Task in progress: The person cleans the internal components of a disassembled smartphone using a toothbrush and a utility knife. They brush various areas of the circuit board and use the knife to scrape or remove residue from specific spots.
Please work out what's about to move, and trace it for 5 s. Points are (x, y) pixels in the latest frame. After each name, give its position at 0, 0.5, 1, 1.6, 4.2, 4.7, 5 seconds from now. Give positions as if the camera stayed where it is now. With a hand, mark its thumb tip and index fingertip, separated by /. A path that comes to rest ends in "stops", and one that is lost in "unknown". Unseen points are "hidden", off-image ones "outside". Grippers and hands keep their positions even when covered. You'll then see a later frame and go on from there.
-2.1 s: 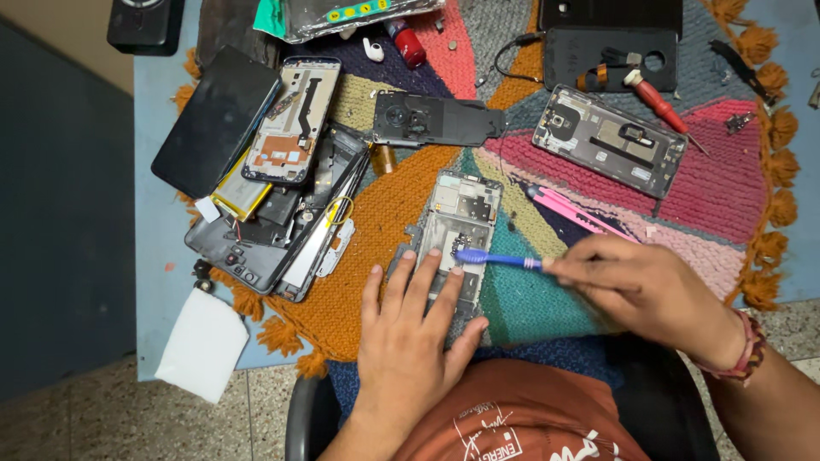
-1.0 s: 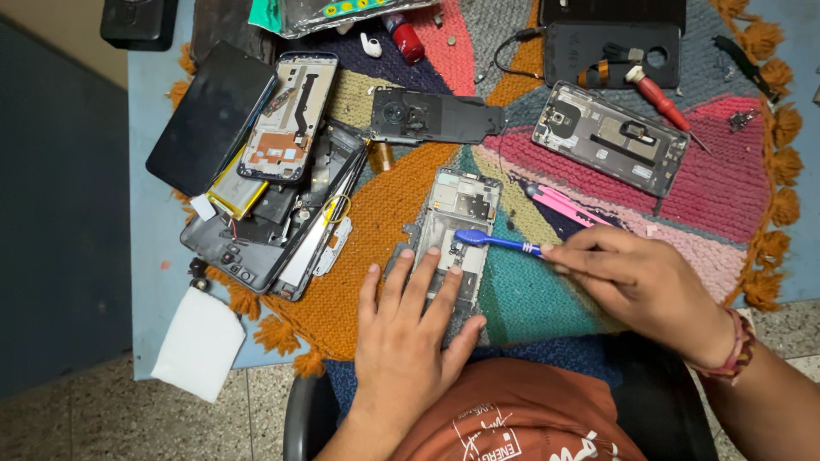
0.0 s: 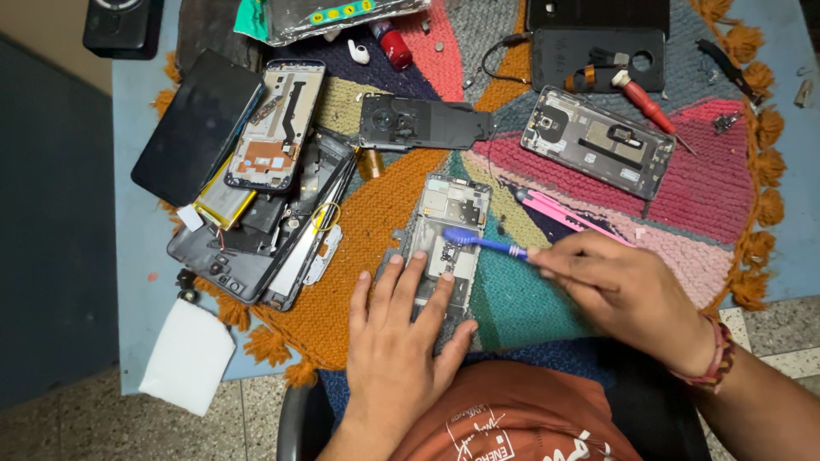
blue toothbrush: (515, 251) (510, 259) (508, 264) (511, 259) (510, 234) (514, 235) (519, 239)
right hand: (554, 289)/(529, 267) (549, 291)/(527, 271) (548, 294)/(527, 273) (550, 293)/(528, 270) (539, 260)/(535, 234) stops

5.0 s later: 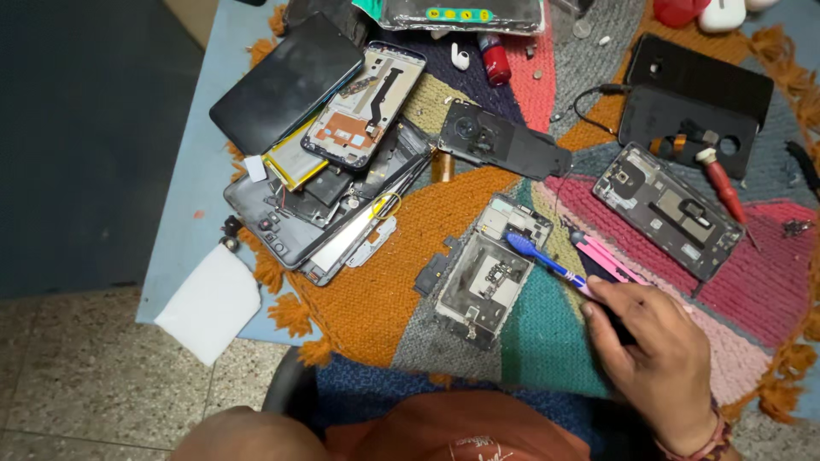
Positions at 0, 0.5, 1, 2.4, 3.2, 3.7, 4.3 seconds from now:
blue toothbrush: (573, 279) (573, 270) (565, 288) (563, 299) (573, 292) (561, 304) (565, 297)
right hand: (587, 309)/(595, 281) (591, 301)/(598, 277) (594, 327)/(587, 302) (599, 341)/(588, 313) (607, 336)/(596, 307) (594, 342)/(583, 316) (600, 338)/(588, 310)

